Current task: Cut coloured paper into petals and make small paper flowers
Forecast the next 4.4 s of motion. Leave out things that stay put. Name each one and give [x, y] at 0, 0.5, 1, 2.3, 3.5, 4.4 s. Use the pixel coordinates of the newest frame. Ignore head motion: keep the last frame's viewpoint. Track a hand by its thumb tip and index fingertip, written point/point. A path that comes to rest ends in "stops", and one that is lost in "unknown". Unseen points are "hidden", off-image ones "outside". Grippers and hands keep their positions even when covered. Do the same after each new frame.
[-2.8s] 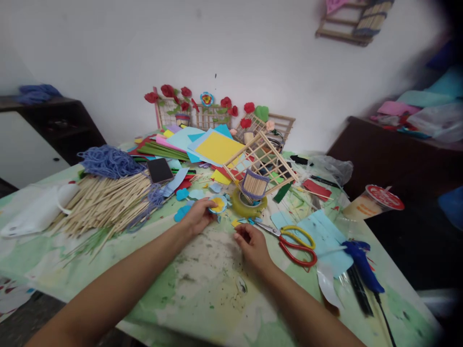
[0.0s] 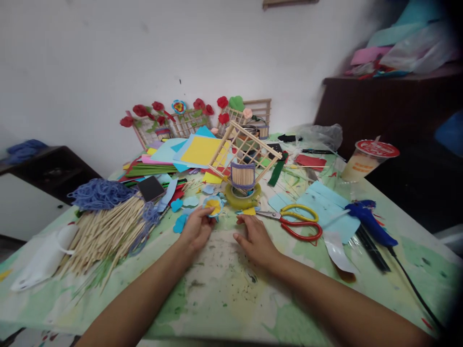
blue and yellow paper flower: [213, 207] [230, 234] [231, 226] [240, 219] [236, 225] [236, 228]
left hand: [216, 208]/[211, 205] [231, 239]/[233, 230] [231, 228]/[231, 212] [228, 228]/[236, 226] [237, 226]/[234, 230] [236, 227]/[229, 235]
right hand: [237, 235]/[236, 219] [236, 229]/[242, 237] [235, 233]/[245, 239] [245, 219]/[243, 219] [239, 229]/[244, 231] [239, 223]/[244, 230]

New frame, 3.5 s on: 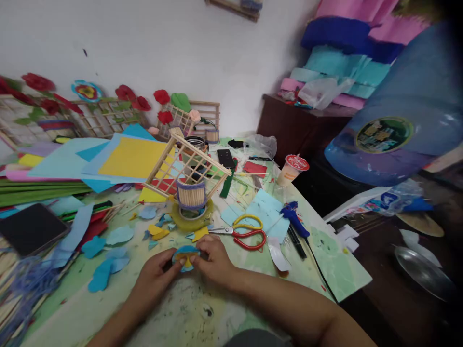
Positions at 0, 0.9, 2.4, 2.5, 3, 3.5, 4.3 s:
blue and yellow paper flower: [186, 257] [185, 263] [179, 264] stops
left hand: [188, 260]/[184, 264] [186, 261]/[178, 271] [116, 219]/[121, 208] [102, 226]/[109, 216] outside outside outside

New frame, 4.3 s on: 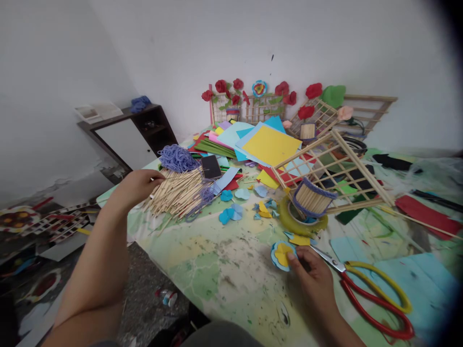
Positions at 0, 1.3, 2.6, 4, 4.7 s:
blue and yellow paper flower: [283, 255] [281, 255] [273, 248] stops
red and yellow handled scissors: [356, 282] [356, 282] [356, 282] [403, 327] [304, 299]
thin bamboo stick: hidden [173, 177] [252, 230] [254, 219] [273, 250]
left hand: [163, 181]/[166, 182] [173, 177]/[175, 176] [252, 234]/[247, 238] [254, 227]/[251, 224] [279, 254]/[275, 251]
right hand: [290, 253]/[293, 264] [288, 254]/[291, 264] [309, 278]/[310, 260] [378, 330]/[374, 288] [287, 308]/[294, 252]

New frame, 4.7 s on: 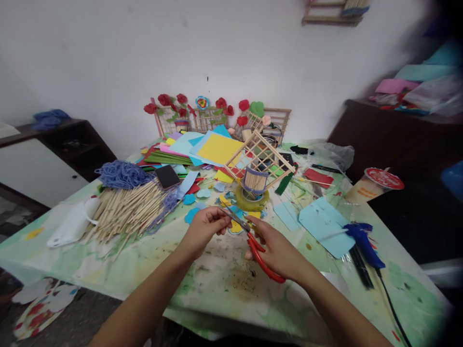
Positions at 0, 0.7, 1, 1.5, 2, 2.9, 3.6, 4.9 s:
red and yellow handled scissors: [257, 246] [253, 246] [254, 242] [289, 234] [291, 231] [292, 233] stops
thin bamboo stick: [229, 218] [228, 220] [224, 217] hidden hidden hidden [219, 229] [223, 224]
left hand: [233, 218]/[231, 219] [231, 221]/[229, 222] [226, 219]/[224, 220] [223, 199]/[226, 201] [226, 202]/[228, 206] unknown
right hand: [246, 254]/[245, 217] [240, 249]/[236, 230] [242, 246]/[241, 229] [290, 235]/[291, 223] [292, 231]/[292, 219] [293, 232]/[294, 220] [261, 226]/[258, 220] [230, 242]/[228, 245]

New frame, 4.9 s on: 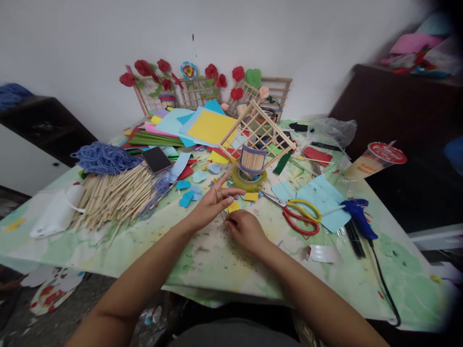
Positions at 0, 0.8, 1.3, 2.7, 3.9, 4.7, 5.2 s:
red and yellow handled scissors: [292, 211] [292, 211] [292, 211] [292, 211] [267, 205] [256, 221] [255, 222]
thin bamboo stick: [220, 206] [226, 212] [229, 211] [218, 210] [210, 209] [226, 202] [225, 202]
left hand: [235, 199]/[234, 174] [234, 198]/[234, 202] [233, 196]/[234, 197] [219, 184]/[220, 185] [225, 190]/[225, 191] [234, 203]/[234, 202] [233, 203]/[233, 206]
right hand: [228, 223]/[226, 226] [227, 222]/[227, 226] [223, 226]/[229, 228] [243, 215]/[245, 215] [261, 210]/[263, 194] [249, 227]/[249, 203] [249, 227]/[247, 206]

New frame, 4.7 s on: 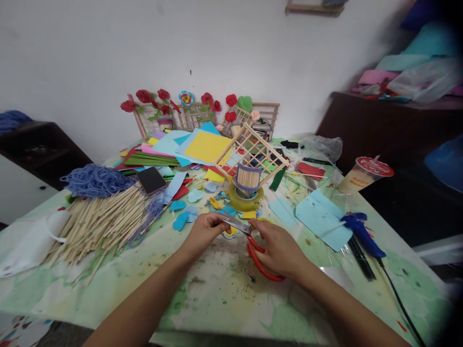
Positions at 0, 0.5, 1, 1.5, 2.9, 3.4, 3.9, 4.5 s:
red and yellow handled scissors: [255, 243] [255, 244] [260, 236] [278, 225] [297, 232] stops
thin bamboo stick: [223, 224] [222, 224] [214, 232] [219, 240] [218, 241] [246, 238] stops
left hand: [232, 224]/[231, 223] [231, 224]/[231, 227] [229, 217]/[227, 219] [220, 211]/[220, 207] [226, 215]/[223, 214] [198, 202]/[197, 202] [224, 218]/[226, 220] [229, 223]/[231, 221]
right hand: [248, 250]/[247, 223] [249, 250]/[245, 226] [252, 239]/[252, 223] [277, 227]/[276, 212] [232, 242]/[234, 250] [244, 229]/[247, 237] stops

